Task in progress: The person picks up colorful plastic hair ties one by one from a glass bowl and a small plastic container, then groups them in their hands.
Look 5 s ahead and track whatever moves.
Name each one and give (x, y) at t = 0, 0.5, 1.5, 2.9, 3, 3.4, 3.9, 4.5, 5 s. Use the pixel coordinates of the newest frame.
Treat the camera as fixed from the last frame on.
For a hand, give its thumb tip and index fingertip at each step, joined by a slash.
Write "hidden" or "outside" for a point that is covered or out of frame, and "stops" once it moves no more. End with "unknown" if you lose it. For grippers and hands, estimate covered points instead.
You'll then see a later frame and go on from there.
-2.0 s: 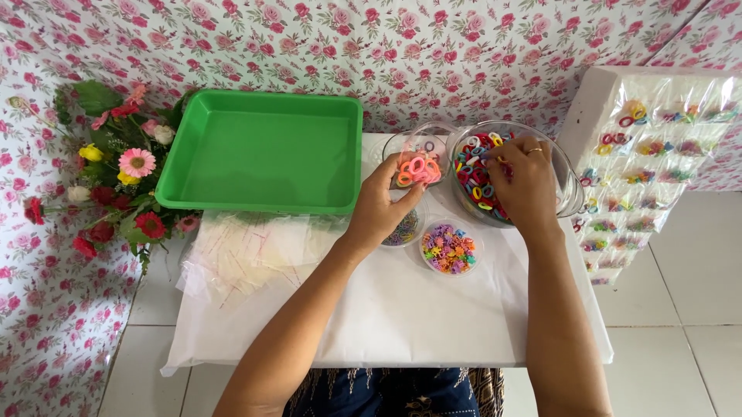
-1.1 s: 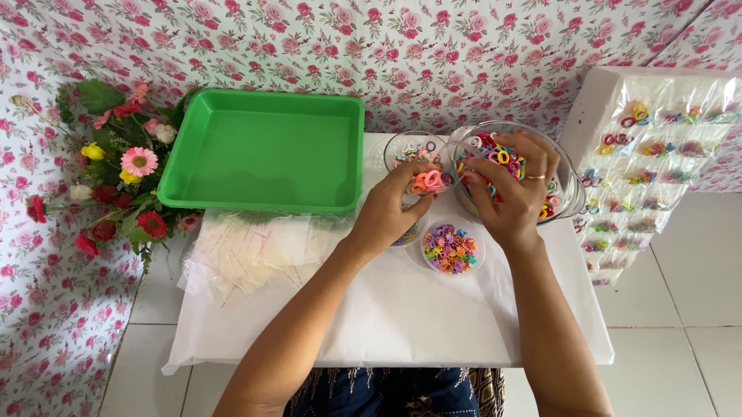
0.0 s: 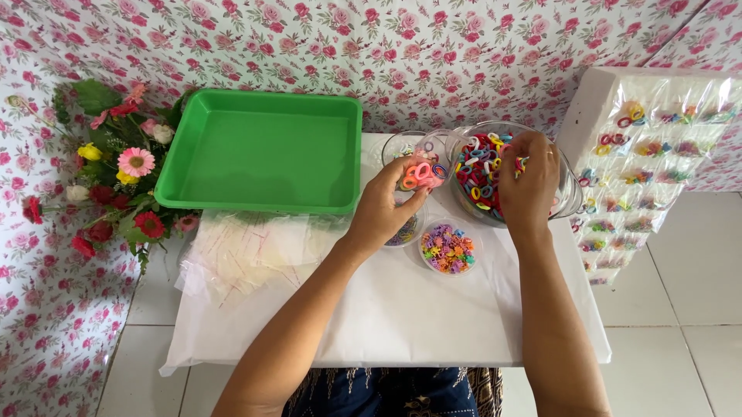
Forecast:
pink hair tie: (518, 164) (478, 152) (435, 170) hidden hidden hidden hidden hidden hidden
mint green hair tie: hidden hidden hidden hidden hidden (509, 154) (464, 173) (441, 174) (442, 173)
right hand: (514, 149)/(513, 147) (485, 173)/(474, 160) (465, 185)/(507, 148) (509, 202)/(521, 207) (519, 200)/(526, 205) (509, 156)/(516, 152) (469, 168)/(465, 155) (513, 150)/(505, 169) (495, 176)/(507, 190)

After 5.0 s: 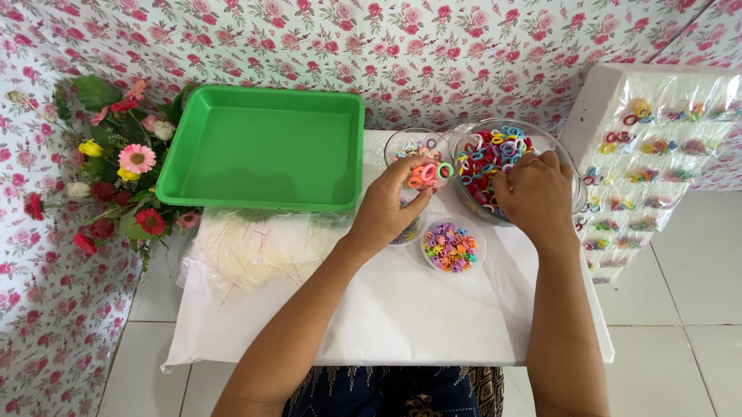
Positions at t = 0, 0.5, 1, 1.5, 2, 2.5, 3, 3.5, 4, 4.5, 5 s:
neon yellow hair tie: hidden hidden hidden hidden (511, 154) (473, 153) (434, 178) stops
right hand: (498, 174)/(511, 188) (496, 198)/(501, 192) (511, 183)/(516, 178) (515, 163)/(512, 157) (520, 157)/(520, 148) (478, 178)/(465, 160) (469, 200)/(461, 167) (538, 151)/(526, 168) (484, 197)/(517, 154) (511, 180)/(524, 157) (518, 163)/(531, 145)

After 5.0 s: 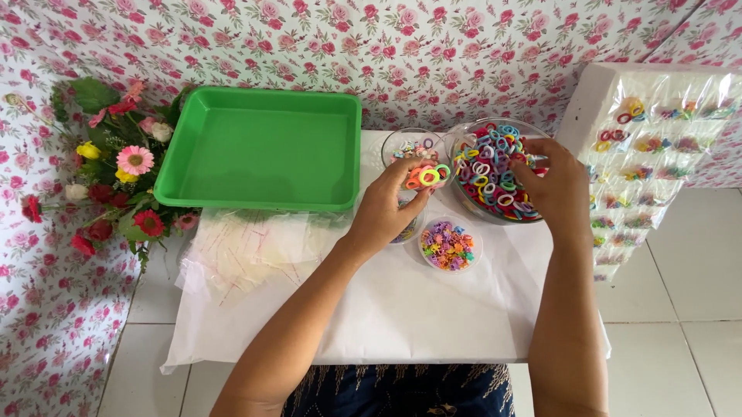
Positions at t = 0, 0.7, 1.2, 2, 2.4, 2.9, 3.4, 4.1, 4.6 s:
mint green hair tie: hidden hidden (493, 149) (443, 165) stops
right hand: (514, 161)/(527, 143) (516, 171)/(514, 169) (488, 158)/(489, 158) (436, 200)/(441, 170) (439, 213)/(445, 179) (551, 141)/(539, 143) (556, 146)/(549, 169) (528, 177)/(533, 164) (532, 179)/(535, 170)

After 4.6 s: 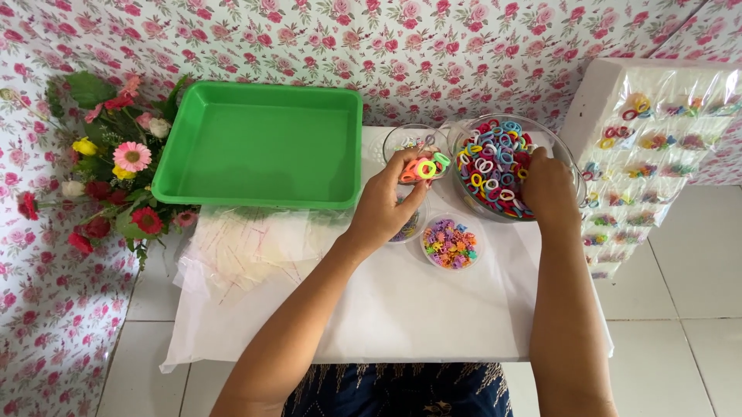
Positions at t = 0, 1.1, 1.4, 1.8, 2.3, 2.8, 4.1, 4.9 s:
pink hair tie: hidden hidden hidden (487, 144) (428, 168) stops
mint green hair tie: hidden hidden hidden hidden hidden hidden (518, 124) (446, 170)
right hand: (534, 177)/(537, 167) (509, 179)/(510, 173) (525, 148)/(516, 146) (498, 159)/(484, 155) (502, 169)/(486, 160) (544, 150)/(533, 137) (535, 142)/(518, 130) (461, 193)/(449, 176)

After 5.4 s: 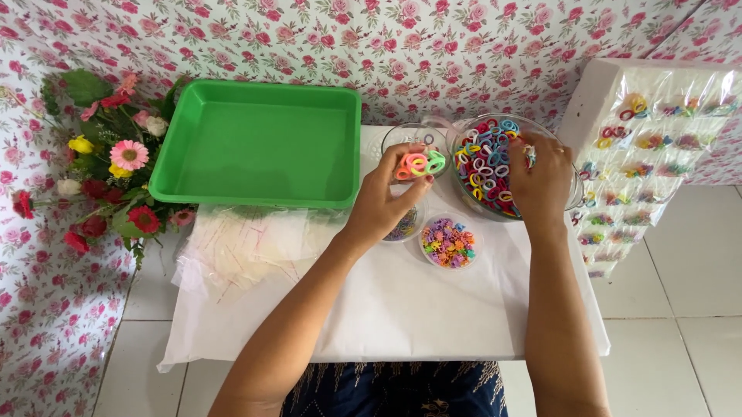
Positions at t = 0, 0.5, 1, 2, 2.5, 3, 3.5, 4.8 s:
small clear container of neon hair ties: (419, 163) (413, 160) (405, 153) (407, 156) (407, 156) (407, 157) (408, 156) (420, 170)
pink hair tie: (415, 161) (406, 158) (395, 152) (398, 154) (398, 154) (397, 155) (399, 155) (411, 168)
mint green hair tie: (435, 161) (428, 159) (417, 151) (420, 154) (420, 154) (418, 155) (421, 153) (435, 170)
left hand: (428, 183)/(421, 150) (416, 172)/(417, 148) (406, 163)/(407, 145) (408, 165)/(409, 148) (408, 166)/(411, 148) (409, 166)/(409, 150) (410, 167)/(410, 150) (423, 191)/(418, 152)
right hand: (518, 137)/(518, 133) (501, 164)/(509, 152) (533, 155)/(528, 142) (513, 188)/(532, 151) (506, 177)/(512, 127) (497, 161)/(500, 158) (493, 171)/(500, 164) (510, 147)/(500, 144)

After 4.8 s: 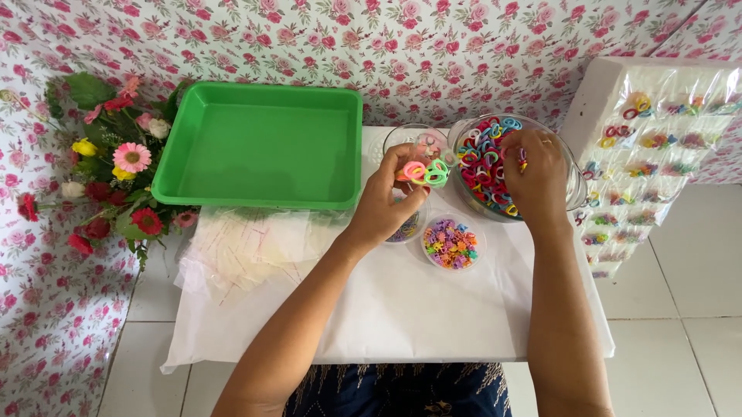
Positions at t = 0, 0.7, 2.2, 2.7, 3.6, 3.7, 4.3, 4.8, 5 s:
pink hair tie: hidden (461, 161) (433, 153) (434, 154) (436, 159) (437, 160) (432, 156) stops
right hand: (513, 147)/(504, 145) (472, 173)/(457, 162) (500, 154)/(499, 152) (511, 143)/(498, 145) (437, 205)/(429, 167) (460, 204)/(447, 172) (536, 153)/(518, 159) (526, 171)/(530, 172) (529, 174)/(529, 172)

